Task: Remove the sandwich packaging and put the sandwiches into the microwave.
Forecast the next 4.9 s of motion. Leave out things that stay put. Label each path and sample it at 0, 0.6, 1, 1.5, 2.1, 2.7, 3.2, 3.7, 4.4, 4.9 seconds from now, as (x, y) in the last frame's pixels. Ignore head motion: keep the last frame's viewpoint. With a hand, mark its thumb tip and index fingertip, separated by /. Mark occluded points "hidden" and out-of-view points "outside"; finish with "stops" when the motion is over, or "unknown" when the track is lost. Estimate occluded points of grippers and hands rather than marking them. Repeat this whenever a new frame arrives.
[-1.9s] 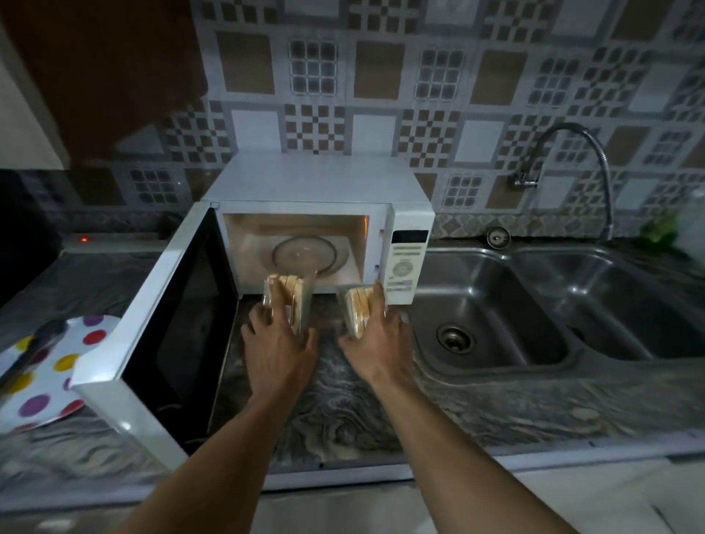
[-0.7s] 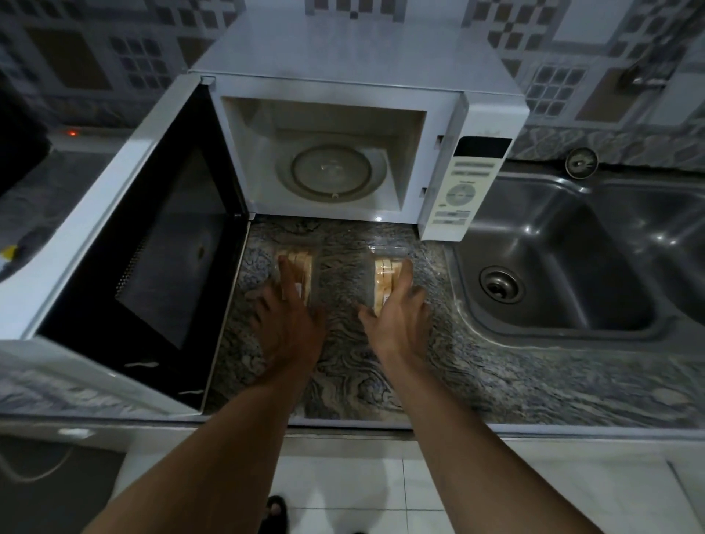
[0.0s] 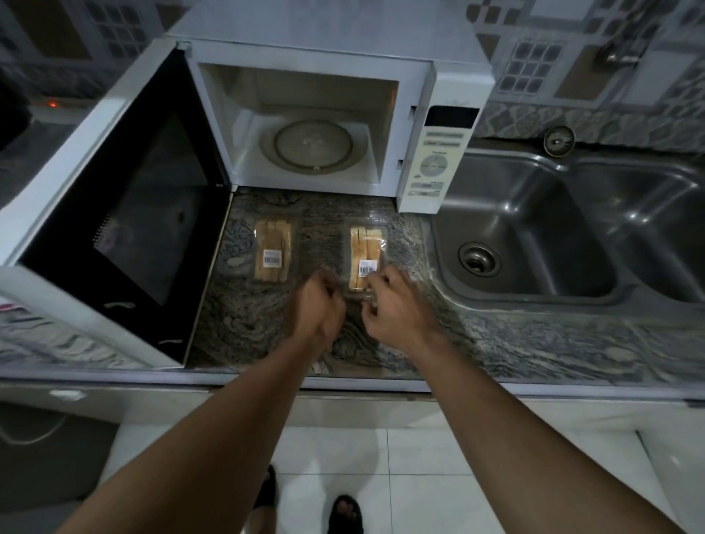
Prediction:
clear plastic sandwich container: (365, 257) (364, 256) (364, 253) (364, 249) (366, 240) (363, 228) (366, 236) (365, 251) stops
triangular sandwich: (365, 257) (365, 257) (365, 257) (365, 257) (365, 257) (359, 240) (371, 237) (422, 256) (410, 198) (368, 150)
left hand: (332, 293)/(336, 284) (348, 298)/(354, 292) (349, 301)/(354, 296) (343, 269)/(331, 223) (357, 207)/(358, 193) (355, 187)/(359, 186) (357, 196)/(359, 188) (354, 235)/(361, 223) (344, 271)/(348, 256) (328, 229)/(320, 226)
right hand: (367, 303)/(367, 283) (374, 290)/(362, 298) (374, 287)/(364, 289) (384, 265)/(368, 247) (396, 245)/(402, 226) (350, 257)/(382, 238) (367, 252)/(389, 236) (409, 254)/(429, 264) (399, 199)/(422, 203) (353, 150)/(376, 158)

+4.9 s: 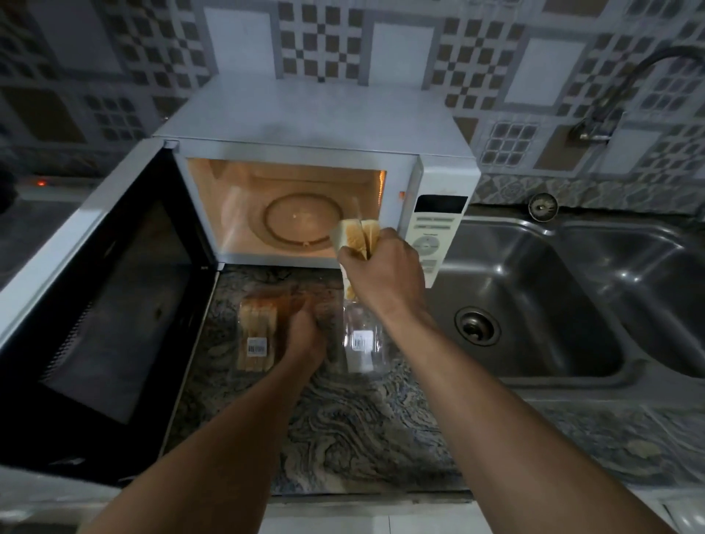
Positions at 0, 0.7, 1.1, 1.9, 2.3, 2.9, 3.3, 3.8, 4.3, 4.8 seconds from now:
clear plastic sandwich container: (258, 334) (258, 334) (258, 334) (258, 334) (258, 334) (258, 334) (250, 319) (283, 320) stops
triangular sandwich: (358, 244) (327, 213) (325, 210) (323, 201) (326, 203) (319, 217) stops
triangular sandwich: (258, 335) (258, 335) (258, 335) (258, 335) (258, 335) (258, 335) (248, 320) (279, 322) stops
left hand: (318, 311)/(310, 306) (326, 306)/(319, 290) (324, 307)/(319, 292) (324, 308)/(318, 293) (327, 307)/(321, 286) (302, 344)/(308, 325) (242, 343)/(220, 323) (257, 345)/(257, 330) (251, 350)/(257, 341) (251, 372)/(257, 353)
right hand: (343, 242)/(366, 248) (317, 213)/(333, 213) (313, 208)/(323, 215) (314, 205)/(321, 205) (328, 215)/(337, 213) (313, 278)/(316, 278) (272, 331)/(267, 331) (298, 345)/(293, 335) (296, 369)/(285, 358) (292, 369)/(277, 349)

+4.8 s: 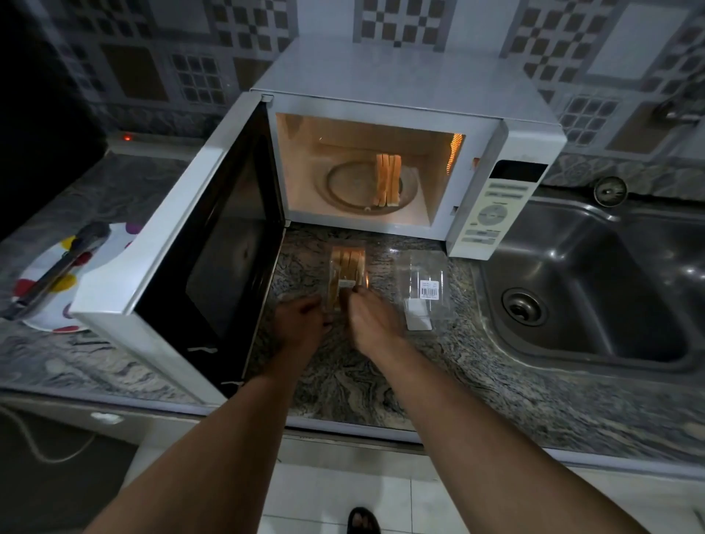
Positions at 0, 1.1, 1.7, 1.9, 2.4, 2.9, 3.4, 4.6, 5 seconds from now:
clear plastic sandwich container: (348, 277) (351, 257) (349, 255) (349, 254) (349, 261) (348, 271) (350, 271) (352, 279) (352, 279)
triangular sandwich: (348, 275) (348, 275) (344, 269) (348, 264) (363, 264) (391, 261) (399, 244) (350, 169) (350, 172)
left hand: (317, 318)/(321, 303) (332, 240)/(338, 229) (329, 221)/(329, 209) (327, 223)/(330, 209) (327, 233)/(330, 219) (324, 247)/(330, 237) (312, 277)/(326, 270) (323, 253)/(319, 251) (319, 260)/(319, 251)
right hand: (358, 318)/(343, 299) (362, 270)/(382, 238) (360, 270)/(360, 270) (348, 264)/(369, 255) (352, 259)/(382, 258) (380, 251)/(407, 264) (390, 236)/(421, 237) (348, 161)/(362, 159) (352, 162)/(362, 155)

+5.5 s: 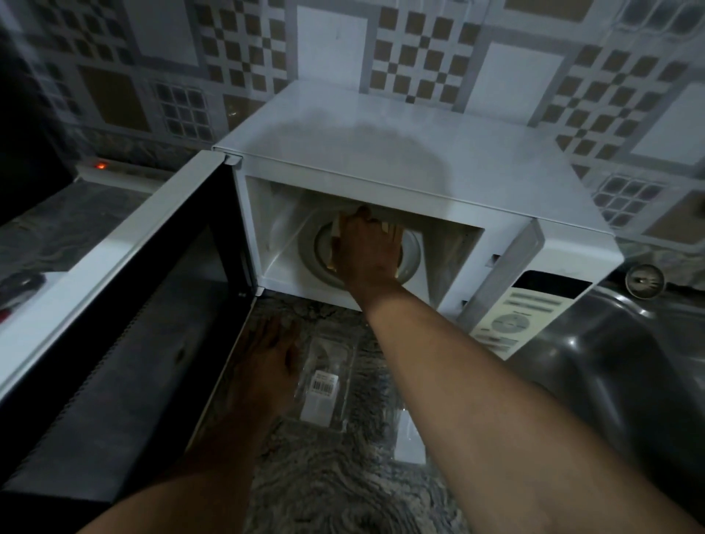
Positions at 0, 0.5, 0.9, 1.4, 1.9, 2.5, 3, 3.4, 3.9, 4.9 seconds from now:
clear plastic sandwich container: (408, 429) (408, 429) (408, 429) (408, 429) (408, 429) (408, 429) (424, 453) (430, 437) (422, 423) (420, 426)
clear plastic sandwich container: (324, 382) (324, 382) (324, 377) (324, 383) (325, 383) (316, 397) (322, 416) stops
left hand: (291, 345)/(292, 328) (288, 371)/(295, 358) (283, 383)/(287, 391) (284, 420)/(287, 414) (280, 418)/(282, 408) (274, 413)/(269, 409) (396, 426)/(391, 410) (410, 456)/(410, 410) (387, 462)/(383, 428) (384, 463)/(390, 470)
right hand: (344, 234)/(367, 215) (328, 285)/(346, 278) (313, 387)/(344, 344) (329, 418)/(352, 382) (344, 423)/(345, 400) (325, 442)/(341, 416) (412, 420)/(431, 371) (445, 460)/(454, 406) (429, 471)/(435, 433) (429, 471)/(436, 476)

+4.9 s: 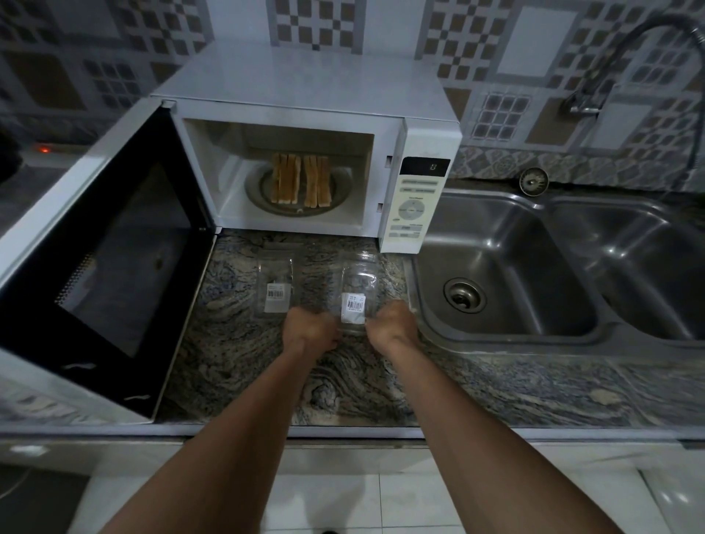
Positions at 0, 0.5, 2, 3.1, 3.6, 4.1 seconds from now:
clear plastic sandwich container: (356, 293) (355, 294) (362, 257) (352, 54) (342, 47) (343, 32)
clear plastic sandwich container: (277, 284) (277, 284) (258, 245) (258, 28) (272, 40) (264, 28)
left hand: (332, 320)/(337, 324) (338, 324)/(337, 331) (293, 276)/(226, 208) (287, 61)/outside (298, 68)/outside (288, 40)/outside
right hand: (366, 322)/(372, 324) (369, 328)/(373, 328) (330, 292)/(401, 219) (328, 67)/outside (311, 61)/(360, 6) (319, 36)/outside

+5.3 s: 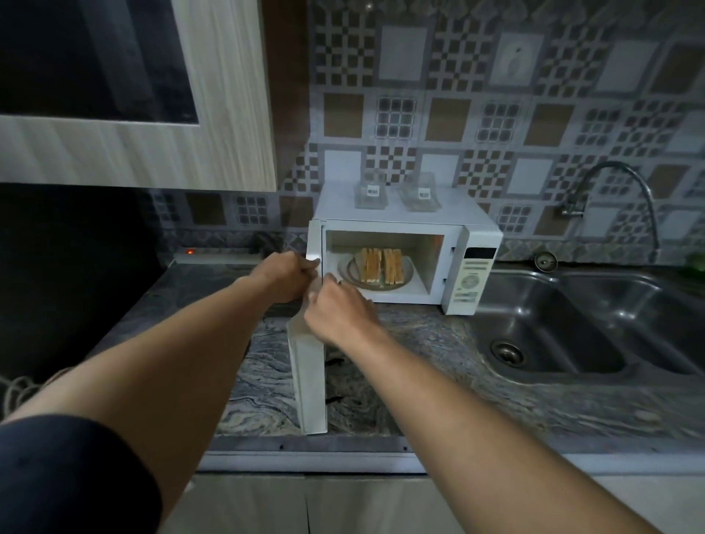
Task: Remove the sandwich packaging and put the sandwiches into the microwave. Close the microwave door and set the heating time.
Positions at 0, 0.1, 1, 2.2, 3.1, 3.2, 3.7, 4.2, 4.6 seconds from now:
microwave door: (311, 330) (318, 330) (379, 296) (381, 270) (380, 267) stops
left hand: (312, 267)/(314, 271) (317, 266)/(317, 271) (394, 258)/(391, 237) (408, 226)/(395, 213) (403, 230)/(395, 211) (403, 232)/(395, 211) (422, 267)/(415, 240) (441, 332)/(426, 314) (444, 335)/(429, 317)
right hand: (314, 296)/(324, 286) (320, 311)/(330, 297) (443, 276)/(434, 257) (437, 231)/(444, 231) (443, 234)/(445, 217) (446, 238)/(447, 215) (465, 256)/(475, 224) (474, 303)/(479, 291) (468, 298)/(477, 292)

